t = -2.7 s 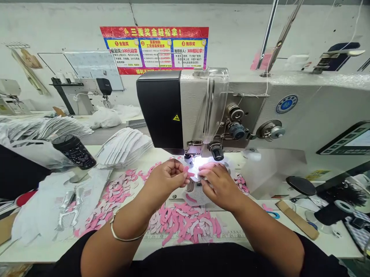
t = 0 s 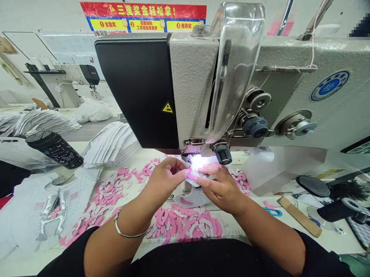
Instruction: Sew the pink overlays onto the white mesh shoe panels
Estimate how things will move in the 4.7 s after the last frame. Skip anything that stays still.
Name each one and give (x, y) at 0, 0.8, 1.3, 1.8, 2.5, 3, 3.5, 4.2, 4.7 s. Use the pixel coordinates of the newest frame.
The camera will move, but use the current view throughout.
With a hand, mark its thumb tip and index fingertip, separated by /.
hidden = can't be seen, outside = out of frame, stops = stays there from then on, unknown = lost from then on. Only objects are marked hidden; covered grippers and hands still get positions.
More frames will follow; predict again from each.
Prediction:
white mesh shoe panel: (195, 180) (195, 178) (197, 175) (196, 174) (196, 175) (197, 173) (198, 171) (195, 187) (190, 187)
pink curved overlay: (192, 175) (193, 171) (194, 166) (195, 164) stops
left hand: (190, 170)/(184, 173) (194, 167)/(191, 168) (194, 165)/(192, 163) (193, 167)/(193, 162) (192, 167)/(191, 163) (183, 163)/(180, 165) (193, 167)/(193, 171) (194, 166)/(196, 167) (191, 166)/(192, 168)
right hand: (205, 182)/(193, 179) (210, 172)/(197, 174) (210, 170)/(199, 169) (209, 168)/(200, 170) (209, 167)/(200, 169) (208, 170)/(197, 168) (203, 180)/(193, 170) (207, 177)/(193, 168) (205, 179)/(193, 168)

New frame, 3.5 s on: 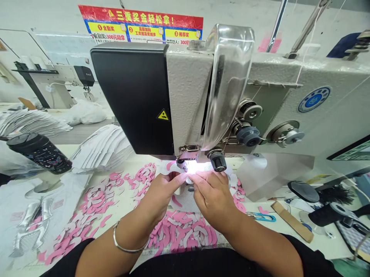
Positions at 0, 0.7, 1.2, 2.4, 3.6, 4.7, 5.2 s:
white mesh shoe panel: (194, 177) (190, 194) (185, 193) (183, 191) (186, 179) (189, 177) (196, 177)
left hand: (188, 173)/(188, 177) (189, 172)/(191, 173) (186, 172)/(187, 174) (188, 162)/(184, 168) (184, 170)/(179, 170) (144, 177)/(146, 176) (184, 212)/(185, 203)
right hand: (198, 186)/(188, 176) (203, 183)/(188, 174) (201, 185)/(189, 174) (196, 181)/(191, 171) (202, 180)/(194, 171) (218, 178)/(213, 168) (179, 223)/(184, 218)

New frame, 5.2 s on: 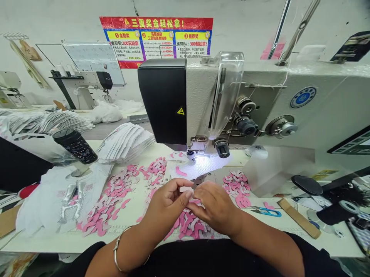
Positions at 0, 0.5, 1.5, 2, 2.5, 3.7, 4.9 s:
white mesh shoe panel: (202, 165) (202, 165) (195, 172) stops
pink curved overlay: (187, 191) (194, 186) (194, 170) (196, 170) (195, 172) (197, 167) (197, 165)
left hand: (193, 193)/(193, 187) (191, 182)/(188, 184) (194, 164)/(187, 169) (195, 165)/(188, 169) (197, 166)/(190, 170) (195, 165)/(194, 166) (194, 161)/(193, 162)
right hand: (188, 202)/(192, 199) (201, 192)/(200, 196) (206, 176)/(201, 172) (206, 177)/(197, 169) (208, 176)/(198, 174) (207, 170)/(198, 170) (208, 168)/(199, 169)

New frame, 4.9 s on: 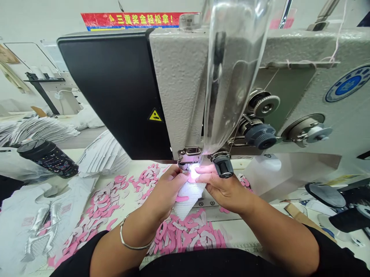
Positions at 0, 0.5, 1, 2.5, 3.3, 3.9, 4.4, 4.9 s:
white mesh shoe panel: (190, 191) (188, 191) (189, 192) (191, 192) (186, 183) (189, 177) stops
pink curved overlay: (192, 178) (192, 179) (192, 178) (193, 176) (193, 173) (195, 172) stops
left hand: (189, 173)/(188, 172) (192, 174)/(191, 172) (190, 174)/(188, 172) (192, 176)/(191, 173) (185, 172)/(181, 173) (176, 169)/(172, 171) (177, 167)/(176, 171) (180, 168)/(176, 169)
right hand: (206, 181)/(195, 183) (207, 183)/(196, 183) (207, 183)/(195, 184) (207, 180)/(196, 181) (205, 184)/(194, 180) (207, 194)/(190, 180) (199, 195)/(191, 177) (195, 197)/(191, 189)

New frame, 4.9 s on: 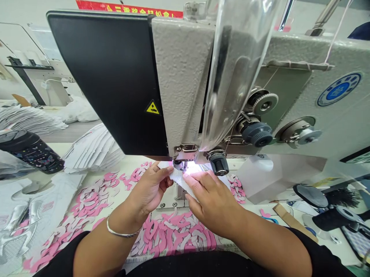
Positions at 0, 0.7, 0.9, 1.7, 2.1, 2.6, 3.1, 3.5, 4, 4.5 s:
white mesh shoe panel: (185, 177) (184, 175) (184, 174) (186, 199) (177, 196) (182, 203) (182, 203) (178, 204) (178, 198) (175, 203)
pink curved overlay: (190, 169) (190, 167) (191, 166) (184, 206) (176, 199) (180, 204) (179, 204) (177, 203) (174, 203) (173, 210)
pink curved overlay: hidden hidden hidden hidden hidden hidden (96, 210) (124, 198) (171, 178) (180, 180)
right hand: (188, 196)/(185, 188) (193, 188)/(186, 177) (193, 187)/(186, 176) (206, 204)/(202, 214) (198, 183)/(191, 176) (197, 185)/(190, 175) (195, 185)/(190, 176) (195, 183)/(188, 176) (196, 183)/(189, 179) (196, 189)/(187, 187)

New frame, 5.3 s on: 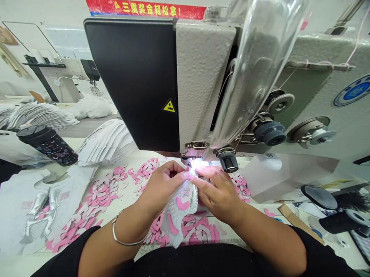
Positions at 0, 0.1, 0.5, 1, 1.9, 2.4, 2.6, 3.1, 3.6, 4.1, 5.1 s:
white mesh shoe panel: (184, 196) (184, 196) (183, 198) (184, 198) (185, 197) (186, 196) (186, 193) (183, 191) (178, 186) (179, 180) (184, 180)
pink curved overlay: hidden hidden hidden hidden (205, 208) (206, 206) (206, 204) (205, 205) (188, 205) (177, 198) (172, 191)
pink curved overlay: (182, 205) (182, 205) (182, 206) (182, 205) (181, 203) (182, 201) (183, 198) (179, 193) (171, 183) (168, 170) (170, 161)
pink curved overlay: (190, 176) (190, 176) (189, 176) (193, 175) (193, 173) (194, 171) (194, 169) (193, 167) (193, 165) (193, 163) (191, 162)
left hand: (188, 173)/(185, 174) (187, 173)/(184, 175) (187, 174)/(183, 176) (195, 172)/(193, 168) (197, 172)/(195, 171) (196, 172)/(195, 172) (194, 171)/(190, 170) (183, 181)/(180, 173) (167, 172)/(168, 165) (159, 185)/(164, 182) (175, 170)/(172, 173)
right hand: (201, 185)/(189, 177) (201, 186)/(190, 177) (200, 185)/(190, 177) (204, 184)/(195, 178) (202, 182)/(194, 176) (202, 182)/(194, 175) (201, 179)/(194, 172) stops

